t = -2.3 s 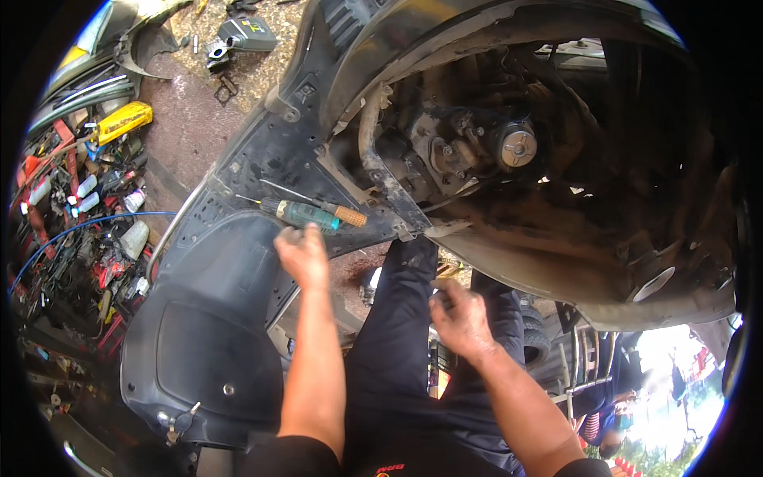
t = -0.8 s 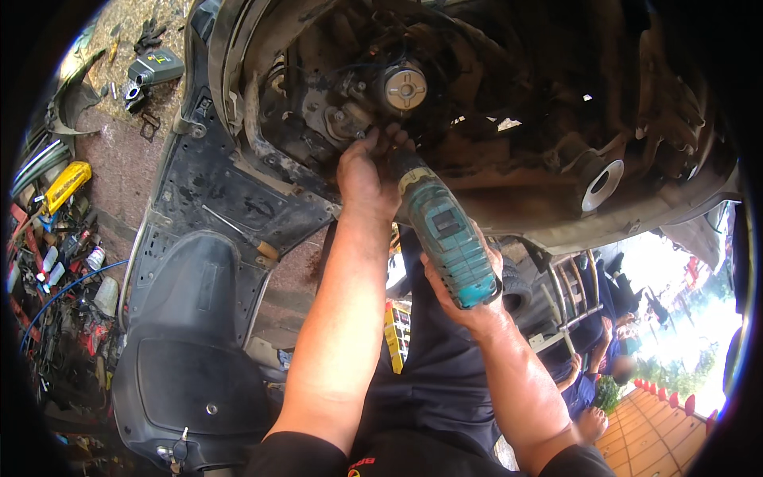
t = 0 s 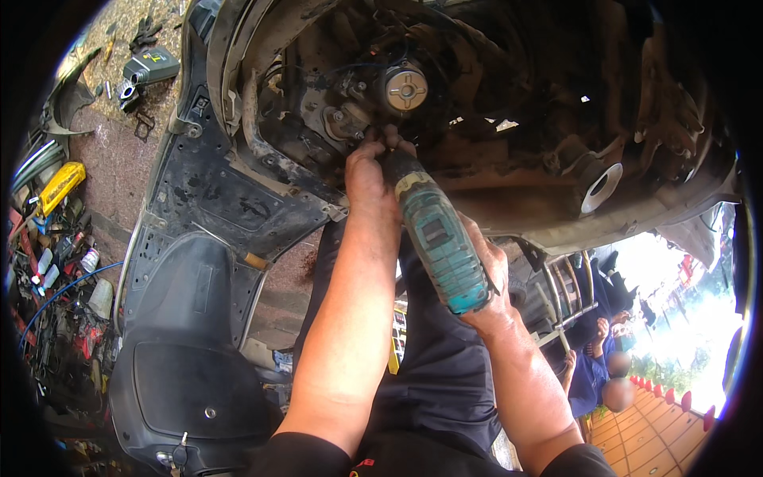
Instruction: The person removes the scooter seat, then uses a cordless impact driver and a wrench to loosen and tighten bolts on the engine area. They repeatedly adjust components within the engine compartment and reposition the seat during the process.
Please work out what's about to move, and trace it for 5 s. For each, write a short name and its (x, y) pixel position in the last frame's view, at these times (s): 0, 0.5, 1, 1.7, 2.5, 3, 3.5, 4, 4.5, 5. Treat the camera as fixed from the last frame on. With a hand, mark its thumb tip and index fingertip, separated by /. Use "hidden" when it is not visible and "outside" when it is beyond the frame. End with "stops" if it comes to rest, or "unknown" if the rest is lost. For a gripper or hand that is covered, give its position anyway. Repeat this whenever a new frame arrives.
teal cordless drill driver: (439, 236) (448, 233) (455, 225) (450, 224) (449, 221) (456, 217) (446, 226) (422, 291) (255, 217) (245, 221)
left hand: (381, 143)/(379, 123) (380, 142)/(380, 122) (383, 138)/(382, 122) (380, 138)/(384, 124) (377, 136)/(383, 126) (381, 137)/(384, 127) (381, 136)/(384, 125) (369, 210)/(378, 183) (212, 203)/(200, 208) (304, 274)/(288, 266)
right hand: (433, 260)/(450, 212) (435, 259)/(443, 221) (429, 256)/(431, 242) (427, 253)/(430, 230) (427, 250)/(433, 221) (430, 254)/(437, 226) (433, 244)/(441, 226) (421, 308)/(423, 265) (433, 293)/(430, 262) outside

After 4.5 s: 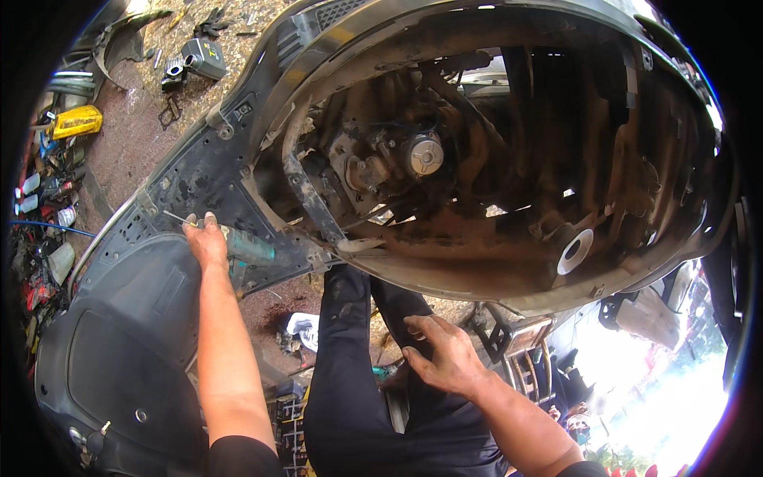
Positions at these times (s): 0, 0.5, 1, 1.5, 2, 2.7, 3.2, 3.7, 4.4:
left hand: (209, 212)/(194, 214) (280, 309)/(264, 298) (317, 365)/(301, 354) (341, 369)/(329, 359) (344, 369)/(332, 359) (357, 349)/(343, 335) (344, 355)/(330, 338) (413, 209)/(402, 185) (209, 264)/(198, 265)

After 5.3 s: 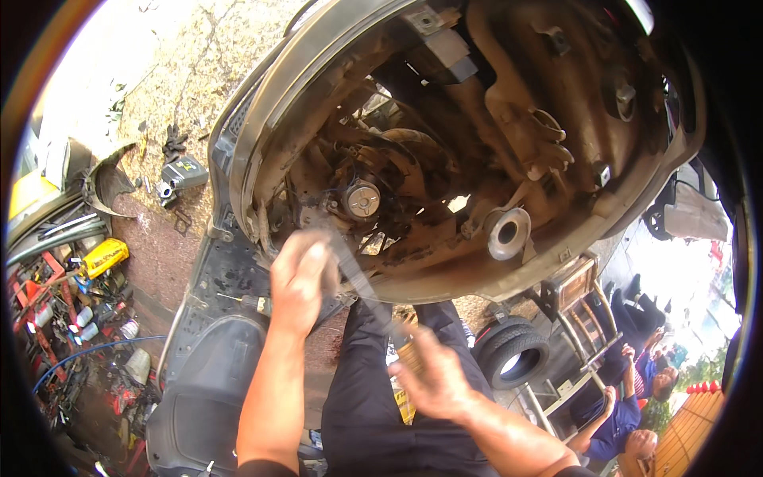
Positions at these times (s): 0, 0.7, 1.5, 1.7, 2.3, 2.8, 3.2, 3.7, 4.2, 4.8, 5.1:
long screwdriver with orange-brown handle: (384, 316) (441, 208) (430, 205) (429, 185) (418, 178) (418, 175) (417, 177) (415, 179) (415, 178) (420, 188) (422, 235)
left hand: (317, 245)/(324, 237) (376, 207)/(375, 177) (370, 200)/(367, 180) (369, 201)/(368, 179) (378, 216)/(372, 181) (379, 212)/(373, 184) (385, 218)/(380, 188) (381, 223)/(375, 185) (389, 198)/(384, 193) (391, 200)/(388, 200) (396, 191)/(395, 192)
right hand: (387, 369)/(398, 326) (434, 201)/(434, 215) (446, 193)/(449, 197) (441, 178)/(443, 188) (412, 222)/(424, 207) (410, 227)/(422, 209) (408, 228)/(420, 212) (406, 231)/(419, 212) (409, 224)/(421, 207) (418, 213)/(430, 197) (451, 269)/(449, 239)

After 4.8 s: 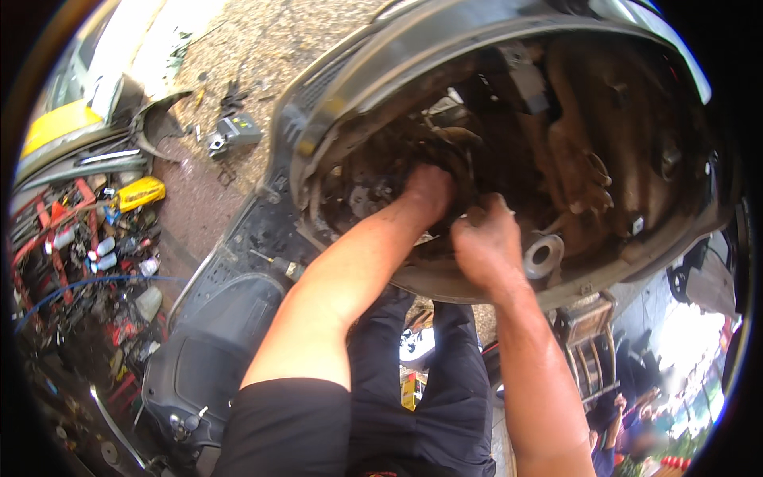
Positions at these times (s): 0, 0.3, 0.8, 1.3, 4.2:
long screwdriver with orange-brown handle: (475, 197) (476, 237) (444, 339) hidden hidden
left hand: (439, 199)/(436, 199) (446, 192)/(444, 193) (452, 185)/(453, 181) (456, 176)/(454, 176) (476, 167)/(486, 149)
right hand: (466, 218)/(478, 206) (484, 275)/(488, 249) (462, 360)/(466, 347) (389, 368)/(362, 338) outside

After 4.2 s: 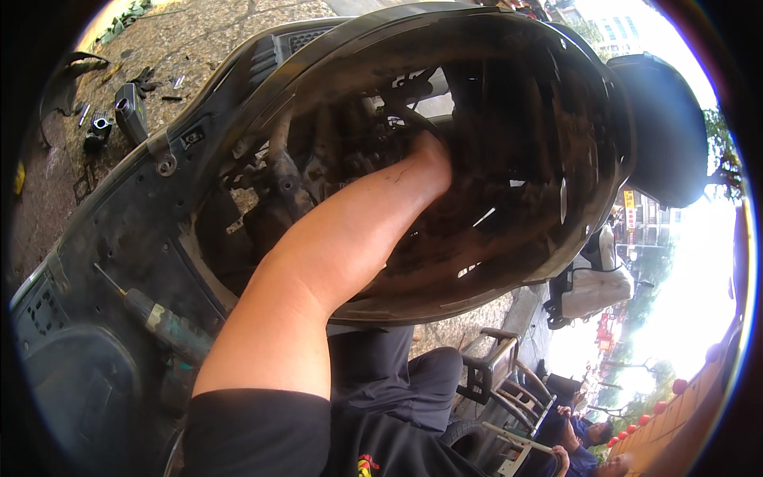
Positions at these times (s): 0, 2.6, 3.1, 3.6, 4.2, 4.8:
left hand: (425, 182)/(430, 168) (385, 160)/(372, 144) (341, 330)/(318, 307) unknown

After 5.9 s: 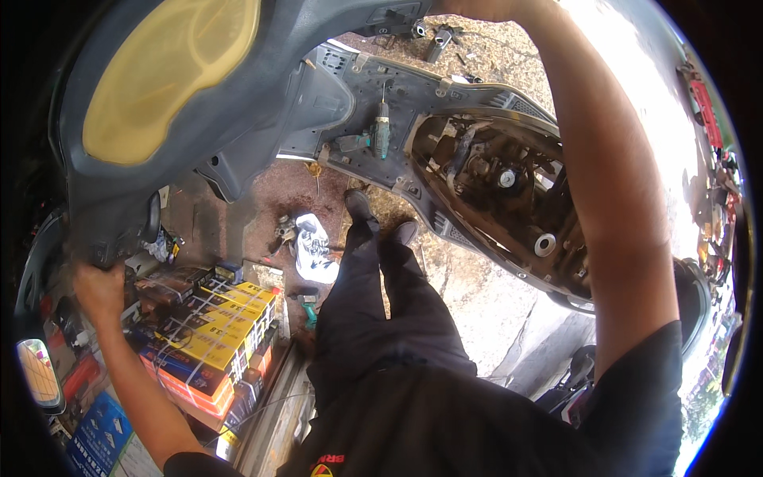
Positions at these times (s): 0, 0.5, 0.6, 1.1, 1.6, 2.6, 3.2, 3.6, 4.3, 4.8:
right hand: (414, 9)/outside outside outside outside outside (455, 1)/outside (427, 284)/(432, 280) (432, 281)/(436, 281) (427, 277)/(430, 277) (424, 275)/(428, 276)

